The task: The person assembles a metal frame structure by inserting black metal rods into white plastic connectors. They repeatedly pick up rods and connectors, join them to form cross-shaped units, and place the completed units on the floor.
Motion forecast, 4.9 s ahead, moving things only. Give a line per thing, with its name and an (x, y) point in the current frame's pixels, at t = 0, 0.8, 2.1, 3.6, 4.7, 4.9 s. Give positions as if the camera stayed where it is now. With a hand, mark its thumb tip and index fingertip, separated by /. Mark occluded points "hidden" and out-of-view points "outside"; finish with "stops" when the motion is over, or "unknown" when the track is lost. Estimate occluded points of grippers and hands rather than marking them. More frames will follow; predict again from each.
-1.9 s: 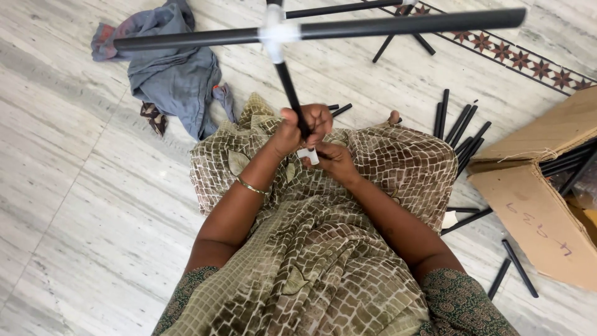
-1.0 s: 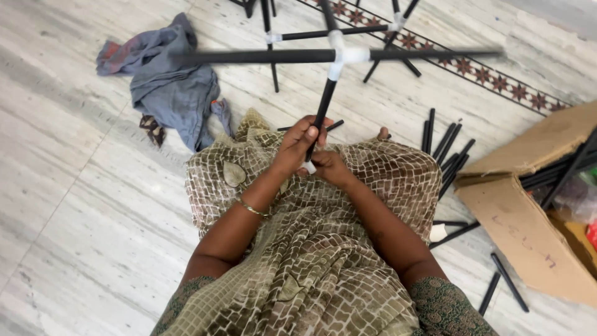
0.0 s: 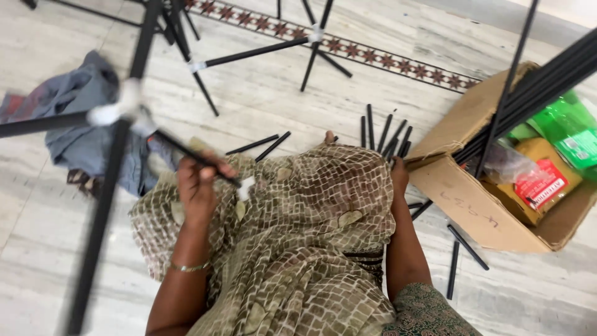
cross-shaped black rod assembly with white hub: (126, 110) (99, 176) (113, 94) (192, 75) outside outside
white plastic connector: (245, 189) (215, 198) (223, 200) (231, 197) (190, 194) (197, 188)
short black rod: hidden hidden (270, 191) (263, 191) (186, 122) (188, 120)
short black rod: (272, 147) (272, 147) (272, 147) (272, 147) (267, 152) (257, 126)
left hand: (209, 168)/(208, 155) (130, 195)/(167, 183) (187, 182)/(210, 166) (221, 191)/(244, 174) (185, 180)/(187, 168) (190, 174)/(190, 163)
right hand: (383, 159)/(386, 152) (385, 149)/(388, 150) (295, 198)/(284, 181) (285, 195)/(280, 181) (278, 148)/(275, 144) (272, 136)/(271, 127)

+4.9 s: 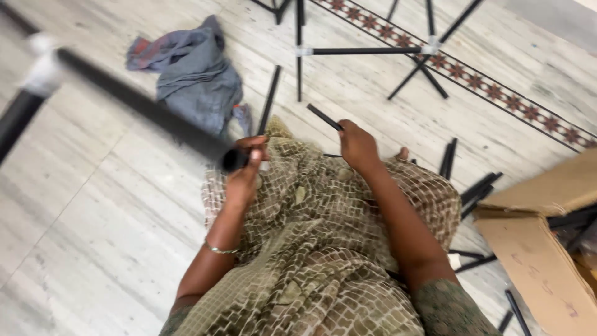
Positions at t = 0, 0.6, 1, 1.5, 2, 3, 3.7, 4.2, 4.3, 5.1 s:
cross-shaped black rod assembly with white hub: (44, 65) (166, 37) (248, 20) (307, 7) (163, 16) (145, 83) (123, 66) (134, 91) (143, 89) (110, 107)
white plastic connector: (263, 165) (291, 166) (293, 156) (295, 145) (298, 135) (296, 135) (311, 144) (312, 167) (313, 168) (291, 140)
short black rod: (270, 101) (302, 107) (298, 103) (273, 96) (278, 108) hidden hidden (288, 142) (287, 148) (273, 165)
short black rod: (328, 119) (316, 175) (314, 171) (325, 148) (339, 97) (317, 72) (327, 87) (348, 112) (347, 115) (290, 95)
short black rod: (333, 156) (333, 156) (333, 156) (333, 156) (341, 166) (310, 175) (333, 178) (322, 206) (321, 207) (343, 165)
left hand: (260, 151)/(262, 141) (292, 150)/(294, 138) (292, 145)/(293, 142) (290, 128)/(290, 123) (293, 132)/(290, 126) (289, 127)/(285, 131) (307, 140)/(301, 137) (193, 114)/(234, 129) (202, 114)/(240, 131) (171, 110)/(203, 105)
right hand: (341, 132)/(342, 124) (349, 190)/(334, 172) (350, 189)/(330, 167) (354, 130)/(350, 117) (354, 160)/(353, 156) (353, 175)/(347, 159) (355, 179)/(353, 164) (350, 189)/(350, 175) (349, 190)/(348, 176) (409, 146)/(417, 134)

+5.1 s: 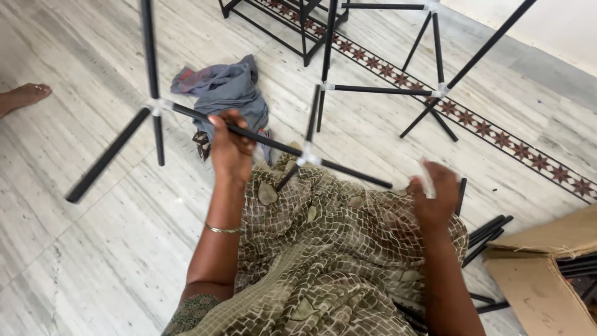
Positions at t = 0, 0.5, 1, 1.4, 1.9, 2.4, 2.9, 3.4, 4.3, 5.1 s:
cross-shaped black rod assembly with white hub: (159, 106) (174, 139) (251, 55) (274, 22) (230, 18) (217, 44) (99, 32) (120, 15) (339, 69) (410, 65)
white plastic connector: (307, 157) (238, 56) hidden hidden hidden hidden hidden (296, 71) (355, 151) (370, 144)
short black rod: (287, 177) (270, 37) hidden hidden hidden hidden hidden hidden hidden hidden
short black rod: (312, 117) (284, 114) hidden hidden hidden hidden hidden hidden (319, 167) (324, 122)
short black rod: (356, 174) (256, 21) hidden hidden hidden hidden hidden (350, 81) (364, 163) (356, 177)
left hand: (208, 117)/(235, 116) (174, 102)/(192, 101) (248, 15)/(247, 10) (262, 31)/(257, 23) (252, 48)/(267, 18) (271, 55)/(284, 23) (189, 11)/outside (208, 29)/(221, 38) (360, 123)/(358, 110) (394, 118)/(382, 112)
right hand: (415, 176)/(423, 166) (444, 185)/(443, 181) (421, 187)/(421, 182) (412, 189)/(418, 183) (409, 193)/(416, 183) (409, 195)/(415, 185) (407, 195)/(414, 185) (407, 192)/(415, 183) (406, 189)/(411, 182) (400, 189)/(405, 182)

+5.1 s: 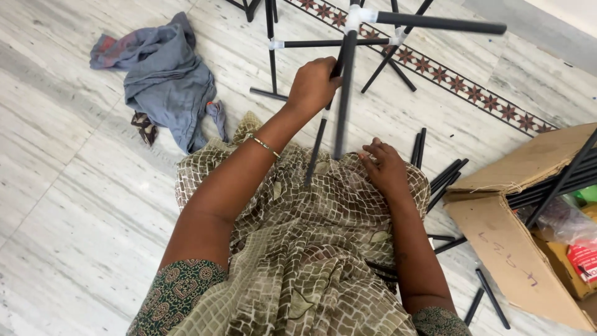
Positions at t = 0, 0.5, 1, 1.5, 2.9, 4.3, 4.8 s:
cross-shaped black rod assembly with white hub: (357, 17) (348, 20) (348, 23) (380, 17) outside outside outside
white plastic connector: (326, 114) (324, 114) (324, 112) (329, 112) (330, 90) (344, 99) (337, 104)
short black rod: hidden (351, 146) (343, 140) (348, 139) (366, 112) (377, 114) (370, 118)
short black rod: (272, 95) (308, 122) (304, 121) (301, 121) (309, 111) (316, 109) (310, 114)
short black rod: (315, 151) (320, 127) (320, 126) (322, 127) (324, 107) (344, 129) (339, 133)
left hand: (347, 81)/(333, 76) (345, 83)/(327, 78) (343, 84)/(325, 83) (286, 132)/(281, 124) (299, 129)/(294, 119) (295, 121)/(297, 112) (288, 127)/(292, 117)
right hand: (361, 156)/(366, 147) (371, 148)/(374, 141) (352, 166)/(362, 157) (357, 163)/(362, 160) (387, 135)/(393, 126) (398, 124)/(415, 105) (376, 134)/(400, 109)

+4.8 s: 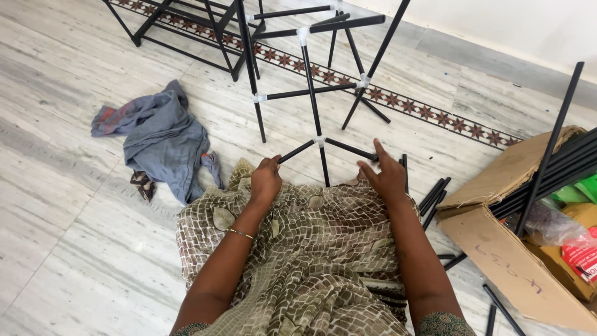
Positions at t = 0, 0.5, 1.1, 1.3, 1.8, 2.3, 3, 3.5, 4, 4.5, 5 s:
cross-shaped black rod assembly with white hub: (303, 34) (312, 5) (407, 58) (450, 102) (555, 59) (452, 106) (455, 92) (459, 98) (524, 83) (340, 95) (71, 124)
white plastic connector: (320, 140) (319, 130) (319, 122) (329, 124) (373, 101) (386, 117) (401, 138) (398, 136) (332, 143) (259, 151) (178, 160)
short black rod: (351, 149) (353, 149) (345, 154) (349, 154) (385, 135) hidden hidden hidden hidden hidden (230, 152)
short black rod: (296, 151) (293, 145) (291, 142) (302, 142) (378, 123) hidden hidden hidden hidden hidden (164, 221)
short black rod: (325, 166) (322, 154) (303, 129) (307, 123) (329, 111) (356, 131) (392, 158) (390, 157) hidden hidden hidden
left hand: (277, 165)/(280, 156) (271, 164)/(276, 150) (266, 165)/(271, 151) (276, 169)/(282, 153) (281, 166)/(266, 141) (274, 168)/(262, 148) (262, 164)/(249, 147) (261, 166)/(247, 149) (259, 169)/(246, 151) (255, 161)/(243, 136) (200, 152)/(205, 148)
right hand: (359, 163)/(376, 139) (368, 163)/(374, 150) (349, 180)/(356, 169) (352, 174)/(356, 162) (385, 155)/(384, 151) (413, 158)/(403, 164) (444, 134)/(437, 132) (468, 146)/(448, 134) (467, 152)/(485, 140) (393, 142)/(387, 131) (296, 155)/(300, 124)

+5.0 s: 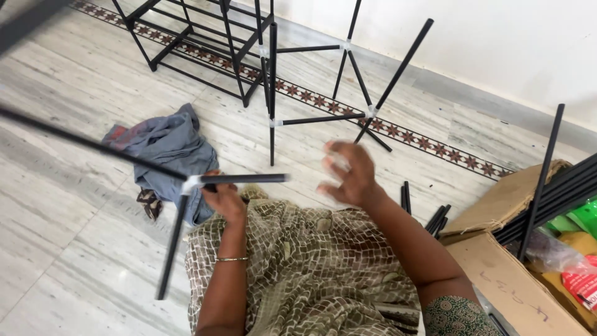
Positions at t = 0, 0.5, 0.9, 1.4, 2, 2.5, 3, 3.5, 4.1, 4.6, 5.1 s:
cross-shaped black rod assembly with white hub: (93, 146) (75, 175) (89, 168) (96, 172) (94, 163) (93, 144) (164, 32) (324, 75) (324, 84) (325, 95) (316, 107)
white plastic connector: (191, 184) (163, 191) (169, 185) (176, 186) (180, 184) (194, 181) (227, 172) (261, 186) (296, 176) (306, 164) (306, 167)
short black rod: (243, 178) (199, 198) (207, 197) (219, 203) (223, 205) (246, 195) (282, 178) (306, 192) (320, 192) (327, 182) (325, 184)
short black rod: (173, 245) (148, 247) (152, 239) (156, 238) (155, 234) (167, 234) (198, 222) (254, 236) (265, 199) (275, 185) (275, 188)
short black rod: hidden (225, 193) (229, 188) (217, 183) (221, 184) (226, 182) (230, 181) (256, 185) (290, 192) (304, 171) (305, 176)
partly built black rod frame with white connectors: (317, 84) (318, 82) (314, 89) (291, 64) (290, 43) (288, 39) (267, 54) stops
left hand: (214, 177)/(218, 174) (189, 175)/(201, 180) (193, 170)/(205, 174) (198, 168)/(207, 170) (203, 167)/(210, 171) (214, 170)/(216, 171) (236, 173)/(237, 173) (256, 188)/(254, 182) (252, 183)/(253, 177) (225, 178)/(236, 178) (240, 175)/(245, 174)
right hand: (316, 186)/(324, 158) (370, 126)/(369, 117) (360, 145)/(364, 143) (322, 136)/(326, 138) (326, 109)/(334, 108) (327, 102)/(333, 101) (327, 185)/(331, 175) (346, 195)/(326, 192) (334, 207)/(334, 198) (338, 200)/(339, 187) (337, 202)/(338, 191)

